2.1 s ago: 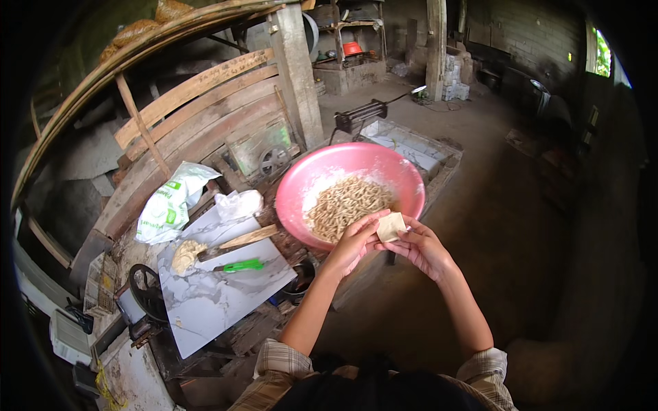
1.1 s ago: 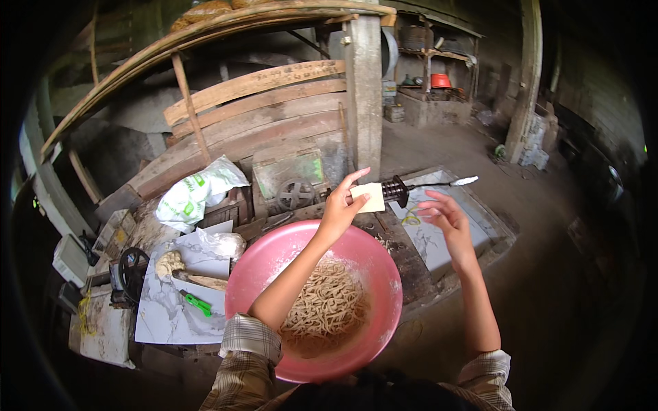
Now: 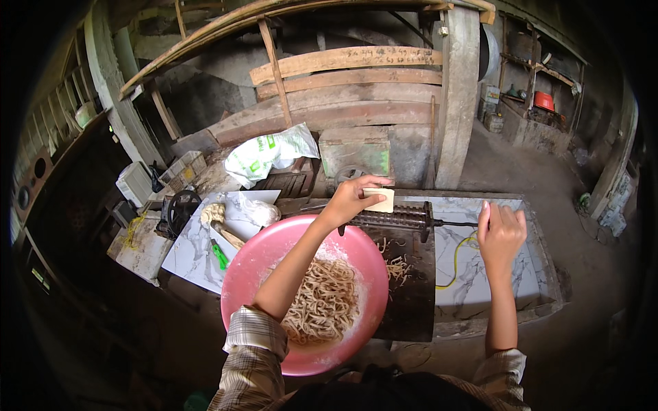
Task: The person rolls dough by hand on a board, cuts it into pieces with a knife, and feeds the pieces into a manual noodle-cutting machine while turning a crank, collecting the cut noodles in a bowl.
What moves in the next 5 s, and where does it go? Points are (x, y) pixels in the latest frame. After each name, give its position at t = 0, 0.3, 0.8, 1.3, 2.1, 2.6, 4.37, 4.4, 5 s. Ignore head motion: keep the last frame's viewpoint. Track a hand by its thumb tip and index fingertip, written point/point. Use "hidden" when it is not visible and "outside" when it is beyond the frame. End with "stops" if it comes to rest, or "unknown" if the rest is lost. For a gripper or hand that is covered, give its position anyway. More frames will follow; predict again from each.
flat square dough piece: (378, 200) (384, 200) (386, 207) (383, 208) (384, 222) (378, 230) (308, 260) (307, 260) (305, 278)
noodle cutter crank with white handle: (474, 224) (464, 193) (455, 231) (462, 248) (461, 197) (450, 248) (484, 238) stops
left hand: (381, 197)/(388, 182) (379, 184)/(380, 175) (377, 248)/(386, 248) (366, 223)/(380, 217) (370, 218)/(379, 209) (364, 220)/(373, 211) (294, 253)/(292, 255) (295, 253)/(293, 256) (297, 276)/(296, 275)
right hand: (486, 200)/(489, 217) (472, 152)/(475, 169) (456, 226)/(455, 241) (472, 257)/(474, 272) (469, 159)/(471, 175) (458, 253)/(458, 268) (310, 260)/(312, 260) (311, 260)/(313, 259) (319, 286)/(306, 282)

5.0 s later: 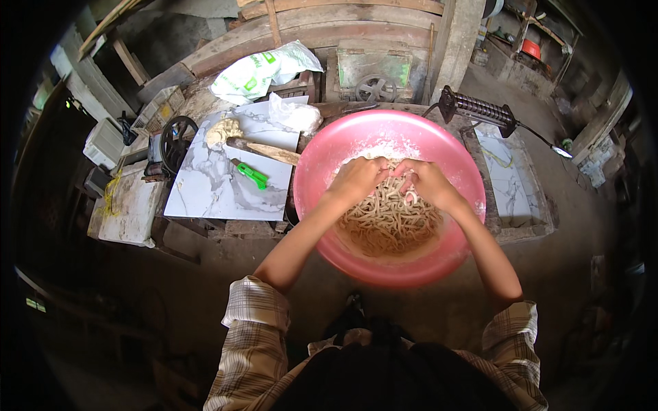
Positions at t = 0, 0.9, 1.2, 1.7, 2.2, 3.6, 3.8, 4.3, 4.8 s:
small dough ball: hidden hidden hidden hidden hidden (264, 133) (278, 114) (243, 127) (211, 141)
left hand: (388, 172)/(382, 173) (295, 373)/(295, 377) (273, 366)/(281, 366) (237, 314)/(244, 317) (184, 184)/(194, 192) (250, 135)/(248, 131) (250, 137)/(248, 131) (219, 123)/(219, 115) (209, 133)/(216, 131)
right hand: (413, 181)/(398, 178) (408, 334)/(409, 337) (386, 309)/(388, 311) (275, 280)/(274, 282) (244, 129)/(246, 127) (258, 131)/(265, 131) (274, 109)/(280, 110) (257, 109)/(245, 118) (211, 129)/(230, 119)

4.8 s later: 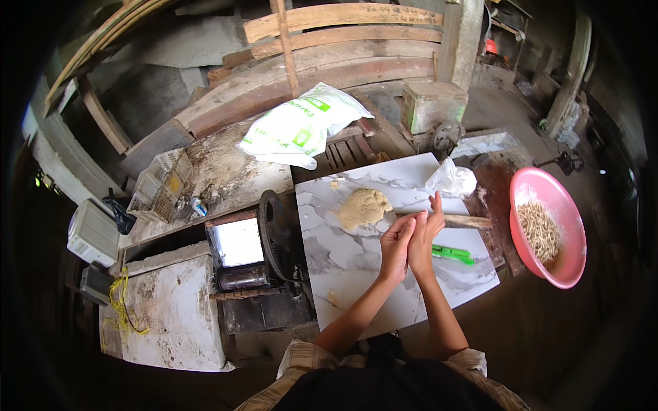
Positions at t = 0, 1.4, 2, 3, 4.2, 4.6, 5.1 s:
small dough ball: (413, 228) (444, 266) (435, 267) (408, 274) (436, 255) (425, 259) (423, 270)
left hand: (407, 217)/(417, 214) (438, 262)/(427, 242) (413, 255)/(429, 235) (394, 229)/(388, 208) (413, 223)/(420, 206) (390, 223)/(414, 203) (386, 216)/(406, 193)
right hand: (419, 213)/(433, 195) (440, 258)/(441, 243) (425, 262)/(423, 242) (418, 273)/(409, 240) (471, 232)/(427, 183) (439, 240)/(405, 209) (437, 258)/(414, 229)

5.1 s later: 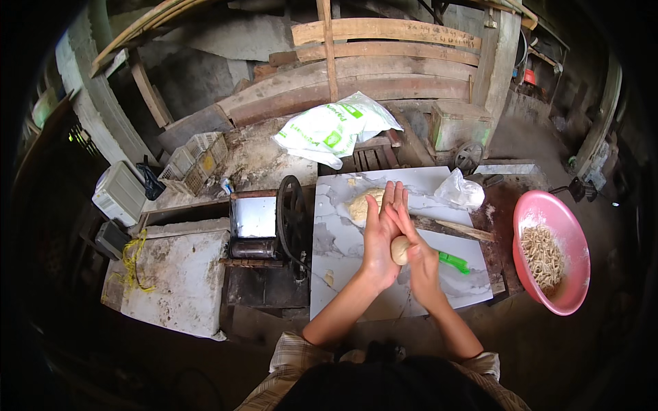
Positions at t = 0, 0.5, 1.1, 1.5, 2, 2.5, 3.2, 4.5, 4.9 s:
small dough ball: (401, 250) (400, 261) (394, 269) (380, 275) (380, 270) (382, 288) (386, 292) (384, 262) (384, 262)
left hand: (373, 196)/(399, 185) (387, 229)/(401, 216) (368, 232)/(378, 215) (332, 243)/(350, 233) (367, 280)/(363, 259) (380, 287)/(382, 260) (384, 291)/(386, 262) (457, 257)/(464, 235) (437, 233)/(441, 219)
right hand: (412, 237)/(395, 209) (398, 232)/(389, 206) (396, 247)/(381, 229) (372, 277)/(374, 264) (399, 269)/(399, 250) (387, 282)/(385, 260) (387, 282)/(387, 259) (468, 253)/(474, 237) (442, 241)/(446, 224)

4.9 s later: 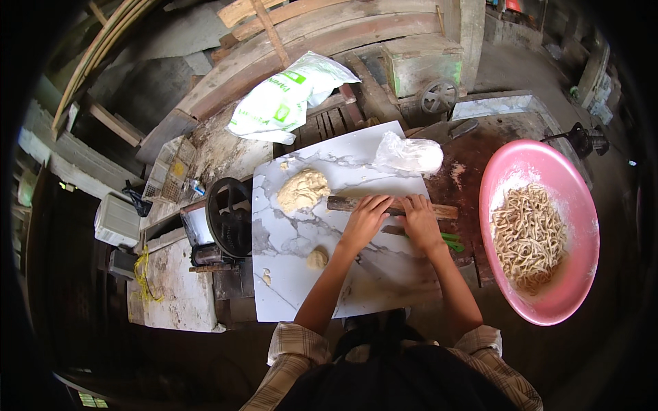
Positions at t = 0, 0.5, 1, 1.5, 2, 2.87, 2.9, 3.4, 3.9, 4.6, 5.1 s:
wooden rolling pin: (393, 207) (345, 252) (341, 251) (336, 249) (336, 252) (335, 244) (335, 243) (332, 262) (334, 265) (334, 250) (335, 255)
left hand: (388, 213)/(391, 196) (304, 234)/(302, 247) (310, 226)/(291, 214) (307, 224)/(284, 211) (305, 230)/(283, 216) unknown
right hand: (400, 219)/(402, 198) (330, 248)/(346, 245) (337, 238)/(342, 221) (331, 230)/(343, 212) (331, 236)/(342, 218) (329, 218)/(341, 207) (329, 215)/(341, 203) (340, 271)/(333, 249) (333, 256)/(342, 244) (329, 221)/(344, 206) (334, 228)/(346, 214)

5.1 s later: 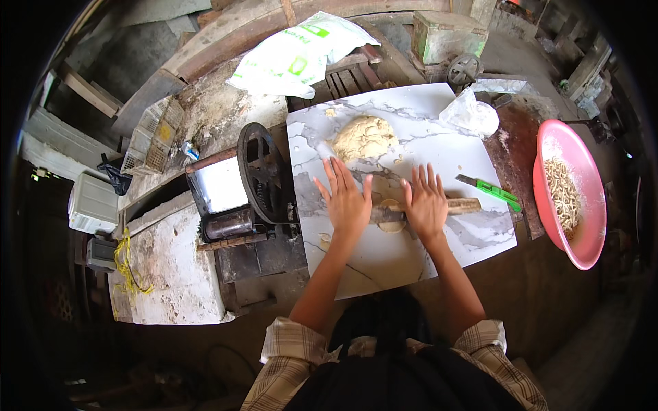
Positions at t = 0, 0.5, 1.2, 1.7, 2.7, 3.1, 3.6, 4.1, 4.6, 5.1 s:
wooden rolling pin: (412, 211) (412, 213) (412, 206) (420, 221) (427, 208) (428, 205) (426, 208) (428, 210) (428, 214) (427, 218)
right hand: (405, 182)/(416, 167) (406, 188)/(416, 176) (411, 171)/(416, 172) (427, 200)/(429, 206) (403, 168)/(426, 149) (401, 168)/(425, 148) (399, 169)/(422, 149) (398, 185)/(420, 164) (395, 193)/(414, 170) (394, 205)/(411, 181)

